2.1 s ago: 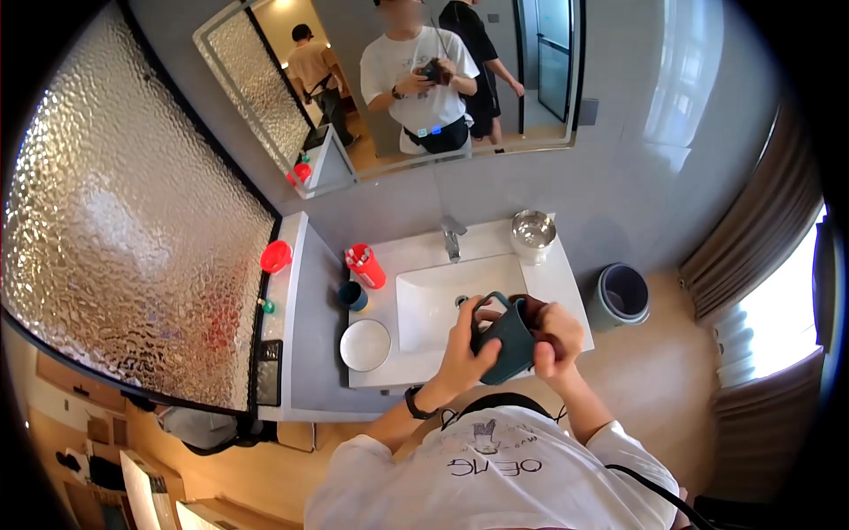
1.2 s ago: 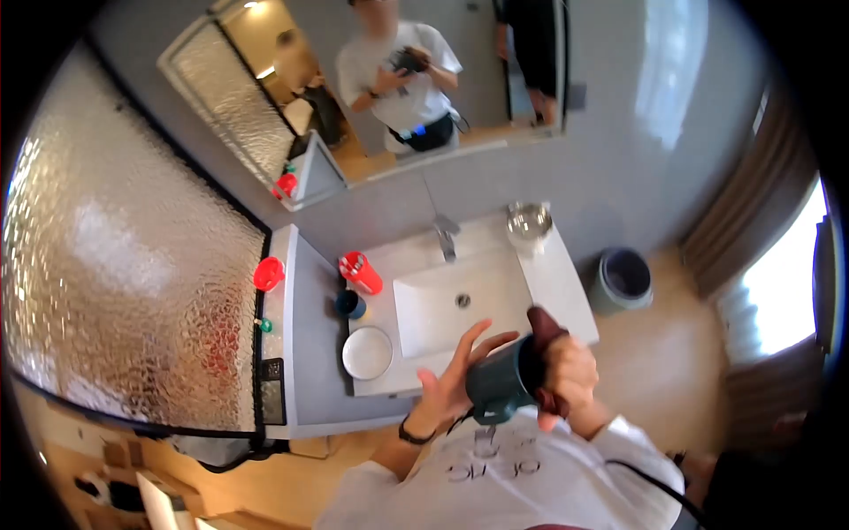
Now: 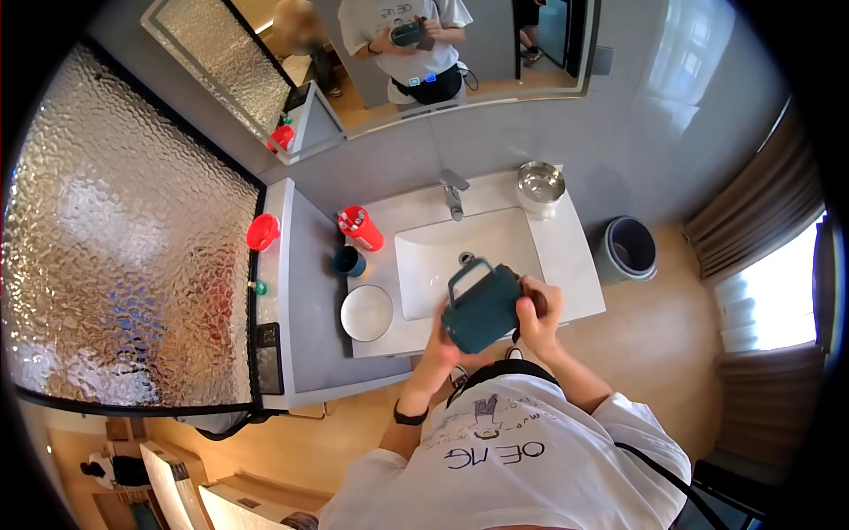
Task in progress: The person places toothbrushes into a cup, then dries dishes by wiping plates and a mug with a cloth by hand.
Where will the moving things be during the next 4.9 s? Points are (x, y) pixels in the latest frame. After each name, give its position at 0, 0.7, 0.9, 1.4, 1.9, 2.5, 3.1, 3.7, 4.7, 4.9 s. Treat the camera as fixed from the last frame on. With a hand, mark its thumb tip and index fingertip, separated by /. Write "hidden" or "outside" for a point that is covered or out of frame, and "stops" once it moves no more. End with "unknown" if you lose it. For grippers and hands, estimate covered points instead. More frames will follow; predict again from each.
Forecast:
dark teal mug with handle: (483, 309) (467, 331) (474, 329) (469, 340) (465, 321) (462, 350) (482, 390) (460, 371) (478, 328) (488, 323)
dark brown cloth: (535, 302) (506, 303) (511, 304) (504, 313) (527, 291) (466, 315) (469, 333) (485, 357) (501, 315) (515, 302)
left hand: (454, 341)/(458, 297) (419, 346)/(450, 312) (487, 362)/(461, 311) (431, 356)/(465, 322) (471, 356)/(428, 313) (478, 377)/(438, 317) (497, 379)/(450, 308) (499, 393)/(420, 328) (489, 359)/(497, 307) (498, 348)/(524, 298)
right hand: (514, 297)/(524, 308) (495, 318)/(501, 302) (490, 318)/(501, 309) (489, 353)/(508, 328) (568, 255)/(521, 259) (489, 304)/(447, 303) (491, 392)/(447, 333) (485, 365)/(459, 337) (493, 312)/(482, 297) (516, 301)/(505, 287)

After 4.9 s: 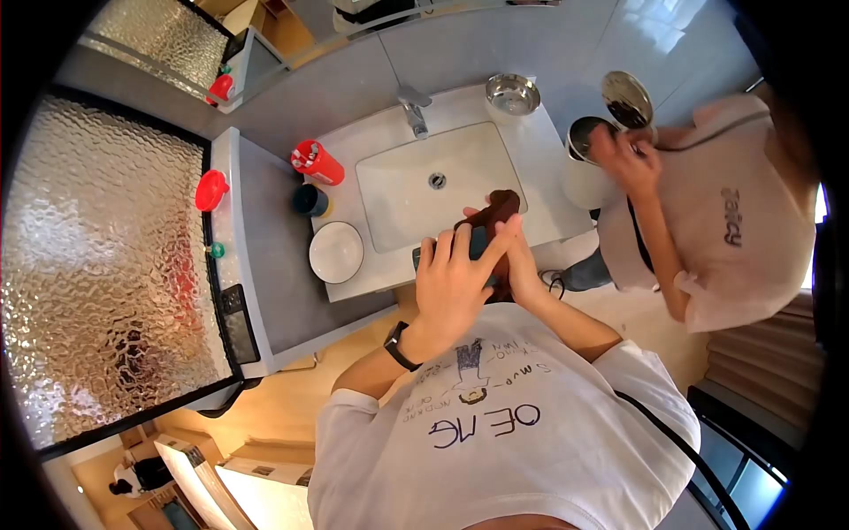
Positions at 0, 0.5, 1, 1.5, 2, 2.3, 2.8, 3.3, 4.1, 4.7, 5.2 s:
dark teal mug with handle: (467, 250) (483, 312) (480, 307) (467, 303) (440, 267) (427, 274) (428, 289) (454, 309) (451, 284) (425, 329) (401, 305)
dark brown cloth: (497, 223) (525, 273) (507, 270) (513, 279) (496, 244) (460, 256) (458, 279) (459, 300) (496, 288) (470, 309) (449, 288)
left hand: (482, 279)/(508, 218) (514, 299)/(507, 199) (513, 287)/(481, 188) (410, 276)/(420, 238) (475, 317)/(410, 259) (401, 253)/(428, 235) (451, 301)/(428, 260) (456, 315)/(420, 235) (445, 318)/(393, 222) (353, 282)/(406, 252) (337, 244)/(387, 243)
right hand: (499, 222)/(483, 206) (542, 315)/(510, 235) (505, 298)/(491, 245) (499, 319)/(488, 257) (509, 251)/(463, 204) (444, 343)/(412, 273) (447, 333)/(433, 238) (454, 330)/(426, 247) (495, 320)/(458, 231) (496, 367)/(422, 277) (476, 398)/(397, 325)

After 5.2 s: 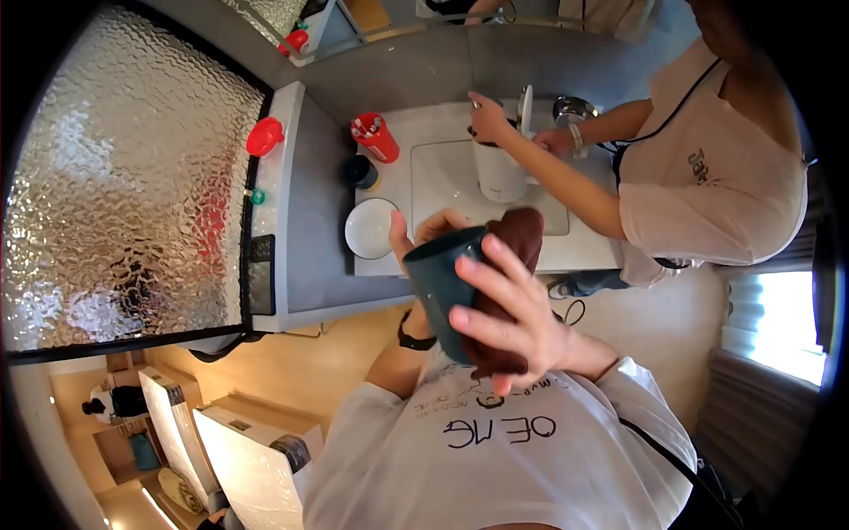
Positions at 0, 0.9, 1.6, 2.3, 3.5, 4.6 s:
dark teal mug with handle: (451, 291) (502, 226) (508, 273) (474, 220) (421, 117) (422, 119)
dark brown cloth: (508, 285) (539, 231) (504, 243) (551, 253) (486, 244) (549, 244)
left hand: (394, 217)/(446, 228) (426, 207)/(427, 200) (484, 220)/(482, 215) (436, 209)/(438, 212) (422, 132)/(412, 132) (432, 265)/(434, 268)
right hand: (506, 398)/(449, 309) (557, 296)/(540, 185) (504, 246)/(475, 193) (556, 255)/(547, 231) (490, 246)/(487, 241) (563, 216)/(546, 210)

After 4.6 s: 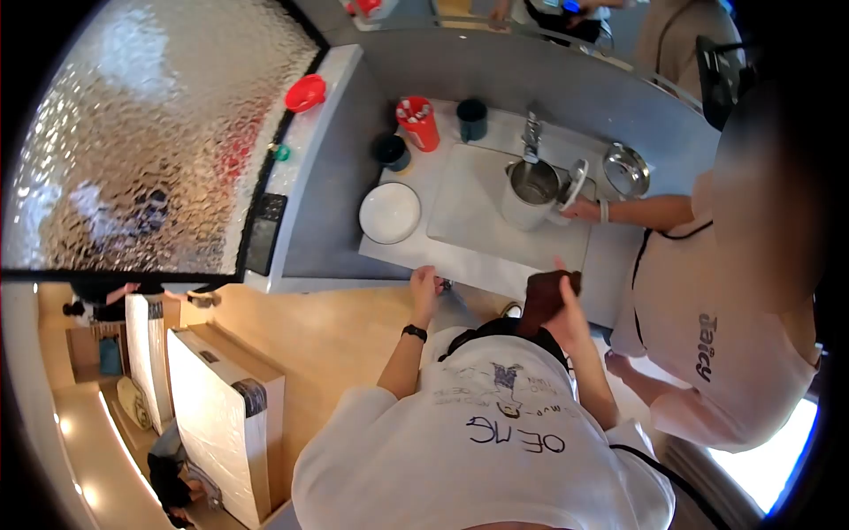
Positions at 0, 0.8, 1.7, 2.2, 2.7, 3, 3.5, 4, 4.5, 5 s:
dark brown cloth: (545, 297) (481, 279) (404, 255) (447, 347) (385, 379) (332, 374) (294, 364) (256, 355) (271, 385) (388, 361)
white plate with dark rim: (390, 212) (391, 216) (413, 241) (449, 350) (407, 378) (316, 345) (283, 340) (260, 351) (296, 347) (370, 371)
left hand: (433, 267)/(434, 269) (366, 229)/(364, 230) (356, 233)/(390, 224) (389, 340)/(421, 320) (342, 362)/(384, 342) (265, 351)/(302, 328) (242, 348)/(269, 327) (234, 364)/(248, 346) (256, 347)/(282, 330) (320, 361)/(346, 343)
right hand: (568, 278)/(556, 262) (485, 271)/(487, 260) (394, 301)/(370, 255) (435, 390)/(446, 345) (392, 412)/(378, 374) (346, 413)/(326, 377) (308, 403)/(286, 371) (271, 383)/(246, 353) (279, 399)/(267, 374) (433, 377)/(456, 365)

